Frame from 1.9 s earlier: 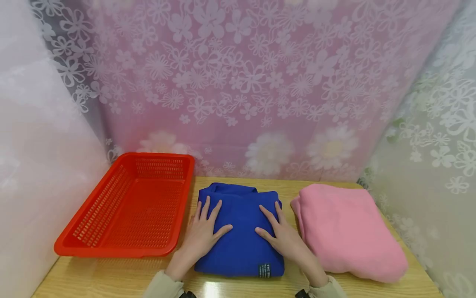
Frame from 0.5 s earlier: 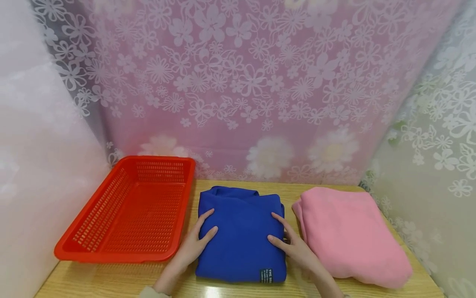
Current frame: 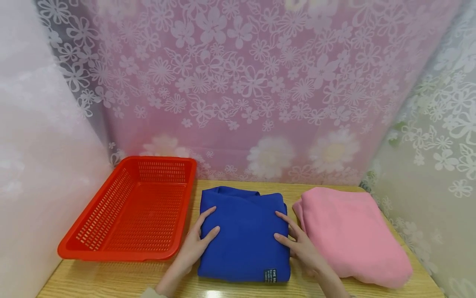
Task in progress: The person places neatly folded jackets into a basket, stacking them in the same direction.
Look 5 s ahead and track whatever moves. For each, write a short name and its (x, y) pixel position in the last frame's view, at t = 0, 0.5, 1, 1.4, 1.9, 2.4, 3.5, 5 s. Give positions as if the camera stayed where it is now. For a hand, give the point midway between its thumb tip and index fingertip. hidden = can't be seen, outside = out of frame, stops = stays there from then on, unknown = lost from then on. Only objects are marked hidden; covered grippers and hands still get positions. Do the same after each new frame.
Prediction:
folded blue jacket: (244, 235) (253, 228) (244, 216) (208, 200) (145, 195) (126, 209) (135, 212) (131, 212)
left hand: (224, 216) (229, 208) (216, 193) (179, 177) (116, 173) (99, 186) (126, 202) (264, 201)
right hand: (280, 221) (291, 213) (286, 199) (255, 185) (199, 187) (176, 198) (172, 221) (335, 211)

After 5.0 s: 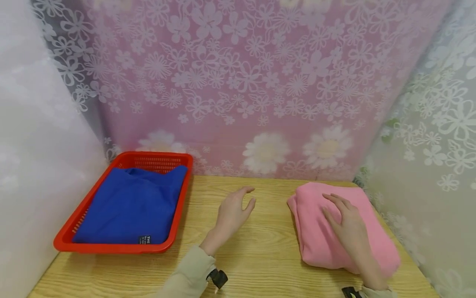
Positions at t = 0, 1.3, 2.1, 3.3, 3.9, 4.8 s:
folded pink jacket: (341, 228) (336, 228) (314, 224) (284, 223) (269, 222) (253, 223)
left hand: (261, 193) (311, 219) (291, 214) (260, 215) (247, 217) (230, 218)
right hand: (327, 201) (361, 218) (340, 215) (308, 215) (294, 214) (278, 214)

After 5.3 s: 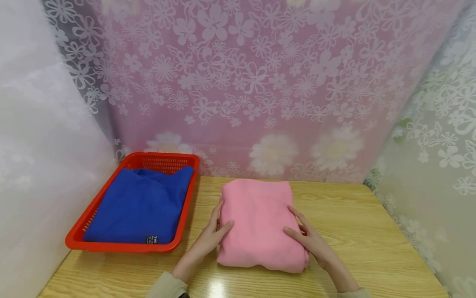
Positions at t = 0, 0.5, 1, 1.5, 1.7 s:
folded pink jacket: (260, 224) (258, 225) (260, 217) (248, 200) (229, 185)
left hand: (233, 209) (233, 208) (231, 201) (216, 182) (196, 168)
right hand: (291, 216) (292, 216) (296, 208) (287, 189) (270, 176)

